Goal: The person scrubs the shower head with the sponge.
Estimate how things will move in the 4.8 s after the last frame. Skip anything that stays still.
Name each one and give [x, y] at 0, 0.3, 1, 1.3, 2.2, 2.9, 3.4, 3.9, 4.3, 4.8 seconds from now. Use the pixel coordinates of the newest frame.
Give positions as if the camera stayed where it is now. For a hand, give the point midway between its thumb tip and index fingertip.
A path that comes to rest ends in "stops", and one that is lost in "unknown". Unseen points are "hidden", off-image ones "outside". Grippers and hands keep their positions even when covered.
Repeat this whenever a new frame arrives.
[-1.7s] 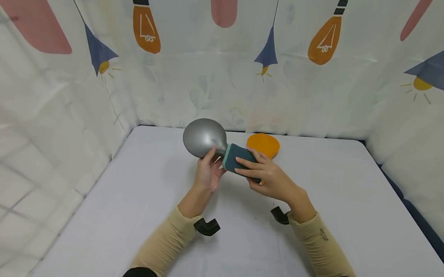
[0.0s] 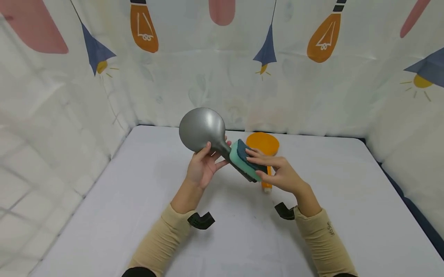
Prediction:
gray shower head: [212, 140] [202, 136] [210, 142] [198, 135] [205, 137] [209, 140] [211, 140] [203, 139] [211, 142] [202, 137]
green and teal sponge: [248, 160] [256, 159] [237, 155] [243, 156] [249, 155] [246, 156] [240, 154] [250, 157] [241, 155] [248, 160]
left hand: [204, 137] [194, 133] [207, 143] [188, 133] [194, 134] [200, 138] [205, 140] [191, 136] [205, 142] [189, 134]
right hand: [246, 168] [254, 168] [229, 171] [239, 172] [244, 170] [242, 170] [231, 169] [246, 170] [233, 170] [243, 175]

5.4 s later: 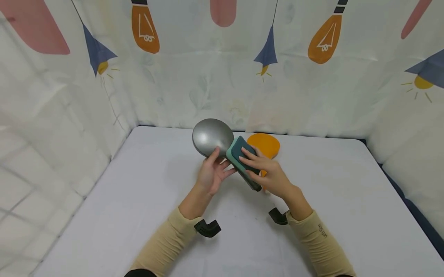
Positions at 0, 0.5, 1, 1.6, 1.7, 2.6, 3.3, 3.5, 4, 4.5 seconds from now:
gray shower head: [219, 147] [202, 138] [196, 138] [185, 135] [183, 136] [174, 138] [171, 146] [171, 147] [170, 150] [165, 150]
green and teal sponge: [243, 156] [248, 160] [250, 155] [262, 147] [266, 145] [287, 141] [294, 141] stops
left hand: [212, 144] [189, 134] [191, 137] [175, 135] [173, 135] [163, 140] [158, 152] [158, 153] [157, 156] [151, 156]
right hand: [237, 168] [244, 174] [246, 167] [257, 157] [261, 155] [280, 148] [286, 146] unknown

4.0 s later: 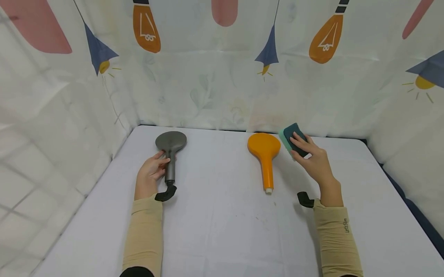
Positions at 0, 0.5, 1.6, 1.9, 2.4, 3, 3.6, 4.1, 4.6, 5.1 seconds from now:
orange shower head: [265, 155] [265, 155] [265, 155] [265, 155] [265, 155] [265, 155] [269, 153] [264, 148] [254, 146] [245, 149]
green and teal sponge: [294, 141] [295, 141] [304, 144] [304, 146] [302, 145] [301, 145] [299, 146] [298, 144] [289, 143] [277, 143]
left hand: [158, 155] [152, 155] [185, 144] [209, 149] [245, 157] [255, 162] [259, 164] [248, 157] [235, 160] [230, 164]
right hand: [287, 147] [288, 146] [296, 147] [296, 148] [295, 148] [294, 148] [292, 149] [290, 147] [281, 145] [269, 147]

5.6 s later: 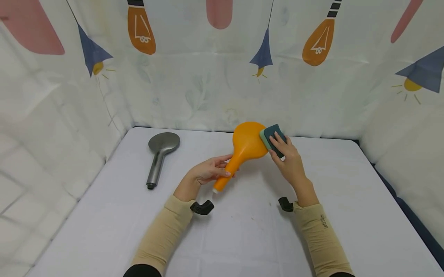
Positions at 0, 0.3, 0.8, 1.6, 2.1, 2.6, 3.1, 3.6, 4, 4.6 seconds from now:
orange shower head: [244, 149] [244, 148] [248, 153] [249, 154] [253, 153] [254, 157] stops
green and teal sponge: [274, 141] [272, 141] [258, 145] [252, 146] [283, 139] [262, 144] [267, 145] [267, 145] [268, 146] [273, 142]
left hand: [226, 166] [226, 162] [229, 164] [230, 165] [233, 166] [236, 168] stops
right hand: [264, 145] [262, 145] [250, 155] [243, 156] [274, 140] [253, 146] [256, 146] [259, 146] [261, 147] [267, 143]

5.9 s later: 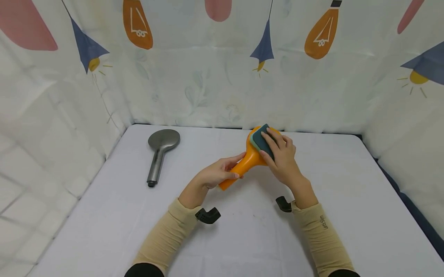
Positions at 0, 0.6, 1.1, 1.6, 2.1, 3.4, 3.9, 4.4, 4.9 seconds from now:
orange shower head: [255, 154] [256, 151] [252, 148] [254, 149] [251, 150] [260, 155] [261, 162] [257, 146] [253, 144]
green and teal sponge: [262, 142] [277, 138] [275, 139] [270, 138] [276, 140] [284, 134] [271, 138] [294, 133] [260, 147]
left hand: [237, 166] [236, 163] [233, 162] [236, 162] [233, 162] [238, 168] [242, 172] [235, 160] [237, 156]
right hand: [257, 141] [269, 136] [267, 137] [262, 138] [267, 138] [277, 132] [263, 139] [290, 128] [251, 151]

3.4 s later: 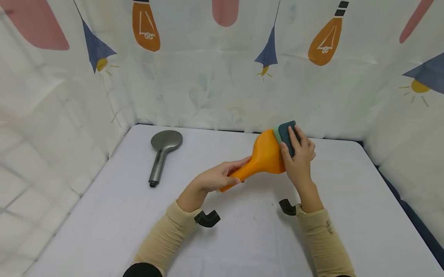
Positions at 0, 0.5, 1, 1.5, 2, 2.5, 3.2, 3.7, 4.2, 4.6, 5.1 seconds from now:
orange shower head: [262, 158] [263, 165] [260, 148] [255, 146] [263, 148] [272, 160] [267, 165] [274, 152] [267, 145] [262, 148] [267, 153]
green and teal sponge: [287, 138] [274, 141] [296, 136] [262, 149] [297, 134] [301, 134] [278, 142] [311, 136] [307, 136] [274, 140] [294, 136]
left hand: [240, 170] [244, 173] [238, 162] [239, 158] [241, 162] [246, 172] [247, 174] [246, 167] [241, 161] [242, 163] [245, 167]
right hand: [280, 135] [266, 141] [293, 131] [253, 153] [292, 133] [293, 131] [265, 144] [301, 133] [304, 129] [267, 141] [283, 133]

